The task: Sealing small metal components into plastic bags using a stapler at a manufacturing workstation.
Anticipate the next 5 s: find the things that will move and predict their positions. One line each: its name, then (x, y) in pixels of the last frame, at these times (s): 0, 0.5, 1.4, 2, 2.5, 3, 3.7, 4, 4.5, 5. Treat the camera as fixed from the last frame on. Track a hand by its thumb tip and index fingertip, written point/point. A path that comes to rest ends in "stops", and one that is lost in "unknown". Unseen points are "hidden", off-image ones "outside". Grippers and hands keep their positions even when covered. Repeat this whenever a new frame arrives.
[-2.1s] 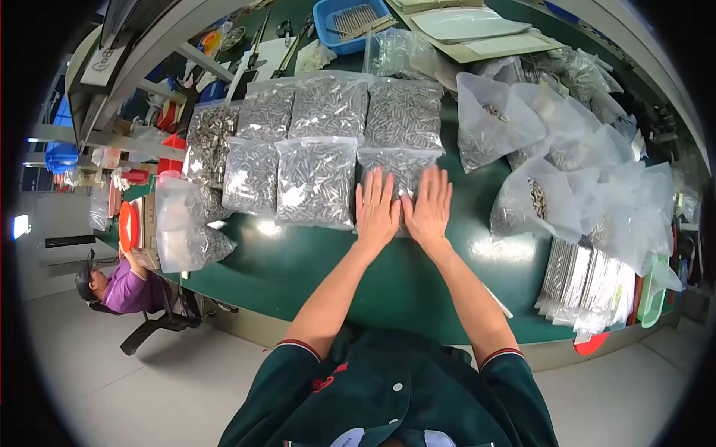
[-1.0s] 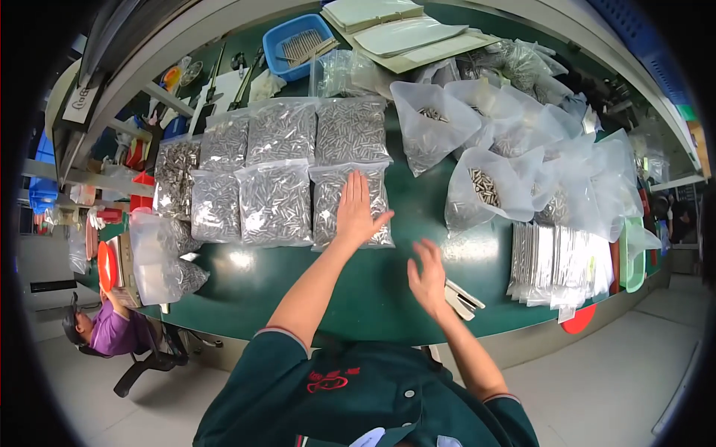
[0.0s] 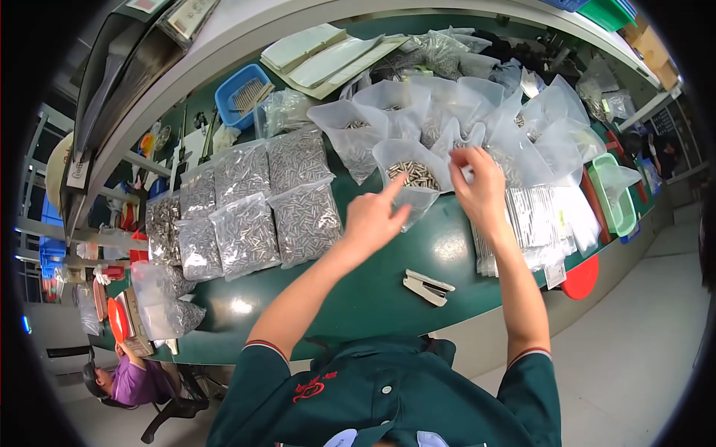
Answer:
translucent plastic bag of metal pins: (411, 179) (419, 178) (334, 313) (288, 333) (290, 333) (289, 333) (293, 330) (289, 333) (303, 329) (323, 324)
left hand: (405, 210)/(400, 177) (415, 204)/(405, 204) (290, 336)/(290, 334) (262, 356)/(246, 326) (276, 343)/(272, 325) (271, 342)/(272, 330) (265, 343)/(271, 338) (253, 344)/(263, 342) (268, 335)/(275, 334) (280, 318)/(289, 325)
right hand: (451, 166)/(452, 155) (414, 147)/(414, 143) (373, 285)/(377, 286) (343, 339)/(337, 311) (323, 341)/(307, 317) (319, 340)/(303, 320) (342, 315)/(338, 316) (341, 310)/(338, 312) (348, 312)/(346, 318) (350, 293)/(355, 297)

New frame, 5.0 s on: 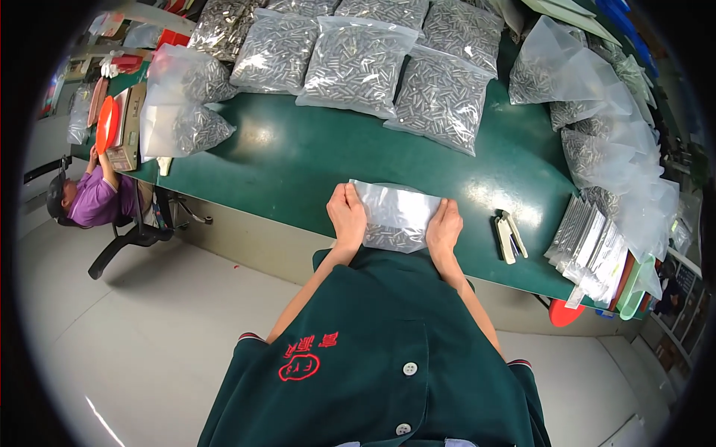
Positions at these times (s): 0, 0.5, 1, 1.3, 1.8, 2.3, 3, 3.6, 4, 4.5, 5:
left hand: (345, 185)/(349, 197) (343, 187)/(349, 195) (342, 181)/(348, 190) (345, 183)/(349, 193) (344, 173)/(348, 178) (348, 190)/(356, 182) (345, 189)/(350, 181) (337, 200)/(337, 196) (337, 199)/(339, 196) (340, 191)/(339, 192) (352, 187)/(353, 191)
right hand: (440, 201)/(439, 206) (437, 201)/(435, 204) (450, 199)/(446, 202) (440, 201)/(436, 204) (453, 205)/(450, 203) (439, 219)/(440, 209) (440, 220)/(443, 210) (448, 235)/(451, 228) (449, 239)/(451, 226) (448, 224)/(450, 223) (436, 209)/(435, 210)

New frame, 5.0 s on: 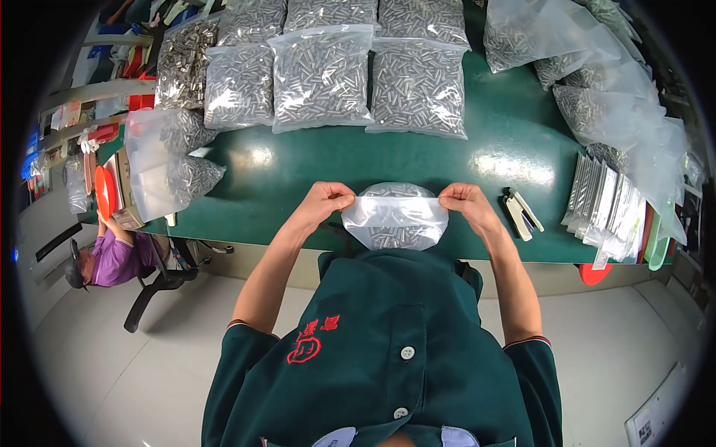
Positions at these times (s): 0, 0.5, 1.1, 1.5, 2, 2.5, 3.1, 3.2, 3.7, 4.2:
left hand: (350, 198)/(352, 201) (345, 198)/(350, 198) (383, 201)/(384, 195) (396, 226)/(390, 210) (400, 225)/(387, 217) (399, 224)/(387, 218) (386, 229)/(377, 216) (374, 232)/(368, 214) (363, 232)/(355, 208) (356, 214)/(348, 215)
right hand: (439, 201)/(438, 202) (452, 205)/(450, 205) (445, 204)/(444, 205) (444, 210)/(441, 213) (459, 234)/(444, 220) (455, 232)/(451, 224) (449, 226)/(455, 223) (449, 224)/(455, 222) stops

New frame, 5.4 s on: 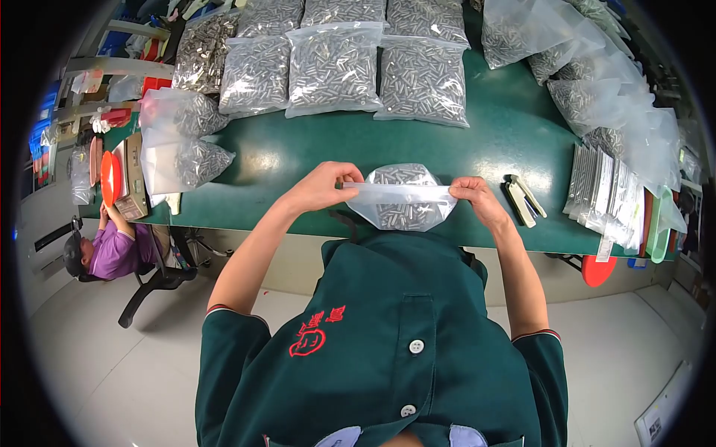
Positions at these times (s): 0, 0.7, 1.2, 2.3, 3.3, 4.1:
left hand: (352, 194)/(355, 186) (406, 194)/(402, 190) (403, 196)/(404, 194) (347, 200)/(356, 184) (351, 197)/(358, 189) (417, 187)/(407, 186)
right hand: (449, 192)/(448, 198) (441, 192)/(447, 196) (404, 187)/(427, 182) (406, 181)/(428, 190) (405, 179)/(426, 189) (417, 169)/(428, 182)

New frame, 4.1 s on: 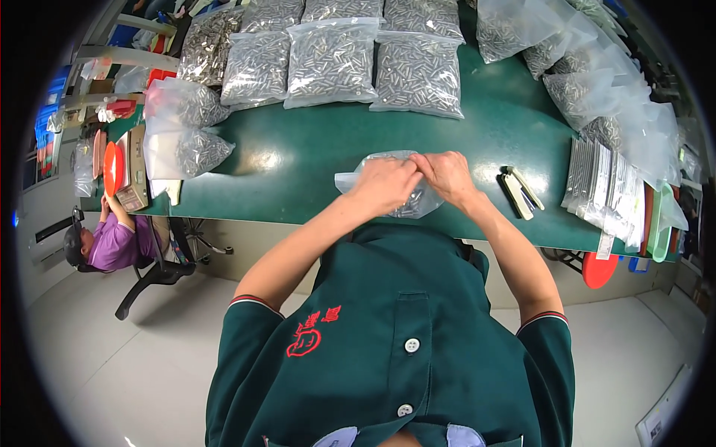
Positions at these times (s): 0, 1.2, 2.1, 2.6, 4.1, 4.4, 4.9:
beige stapler: (520, 192) (527, 170) (460, 162) (454, 157) (453, 155) (456, 156) (460, 158)
left hand: (411, 175)/(402, 174) (419, 183)/(413, 183) (425, 181)/(423, 179) (425, 182)/(424, 180) (456, 201)/(437, 179) (454, 196)/(435, 175) (422, 188)/(417, 174)
right hand: (410, 157)/(423, 171) (526, 164)/(522, 163) (471, 126)/(463, 141) (467, 117)/(460, 139) (468, 118)/(457, 141) (467, 127)/(458, 143) (473, 132)/(460, 145)

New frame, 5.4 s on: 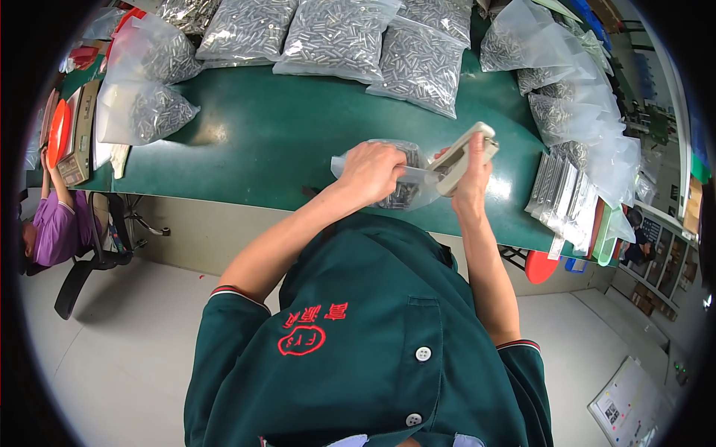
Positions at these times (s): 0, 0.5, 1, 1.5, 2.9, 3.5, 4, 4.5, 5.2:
beige stapler: (464, 159) (461, 155) (442, 153) (441, 154) (399, 140) (402, 143) (401, 139) (396, 141) (369, 136)
left hand: (395, 172)/(392, 170) (394, 171)/(391, 169) (397, 172)/(396, 170) (400, 182)/(400, 168) (359, 167)/(362, 150) (365, 181)/(364, 160) (333, 167)/(342, 154) (338, 161)/(340, 160) (333, 167)/(330, 161)
right hand: (476, 135)/(457, 143) (472, 130)/(452, 138) (445, 127)/(430, 141) (447, 124)/(433, 135) (400, 110)/(388, 126) (407, 110)/(394, 126) (404, 106)/(391, 123) (398, 105)/(388, 122) (369, 102)/(360, 120)

